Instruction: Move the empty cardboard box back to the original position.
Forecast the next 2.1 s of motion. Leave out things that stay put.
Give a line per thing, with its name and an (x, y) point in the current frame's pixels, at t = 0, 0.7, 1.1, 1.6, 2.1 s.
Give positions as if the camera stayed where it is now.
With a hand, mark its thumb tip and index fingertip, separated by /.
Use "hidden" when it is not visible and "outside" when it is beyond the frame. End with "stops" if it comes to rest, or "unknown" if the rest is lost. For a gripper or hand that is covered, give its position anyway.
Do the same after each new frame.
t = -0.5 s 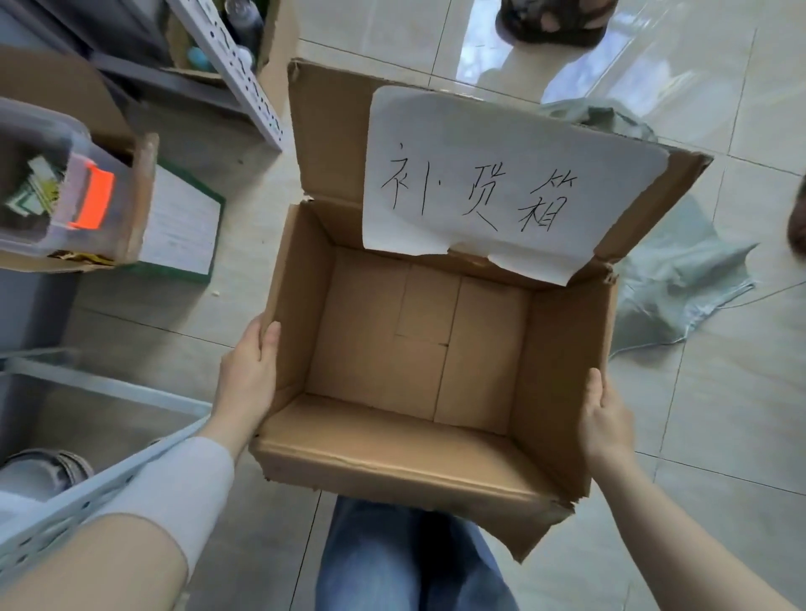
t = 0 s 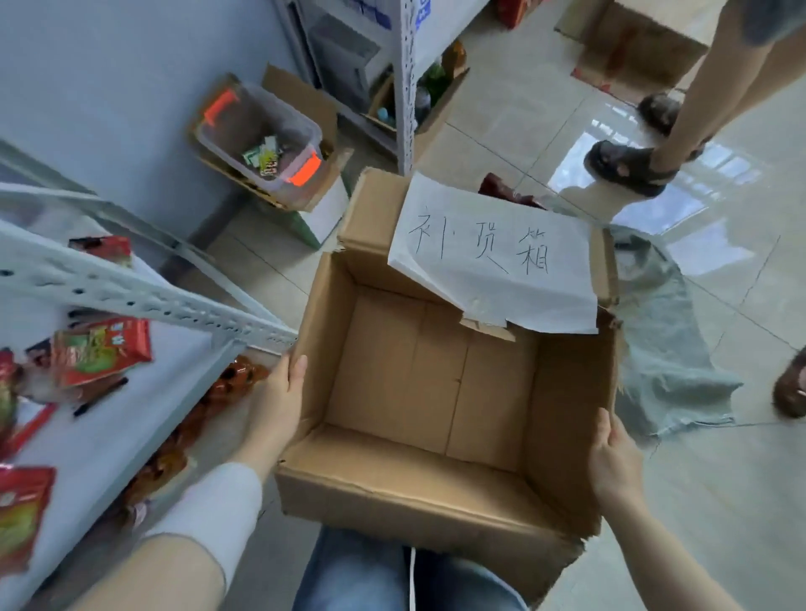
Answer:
open cardboard box with paper label: (447, 384) outside outside outside outside
left hand: (300, 356)/(294, 349) outside outside unknown
right hand: (600, 412)/(598, 406) (219, 594)/(265, 556) outside outside outside

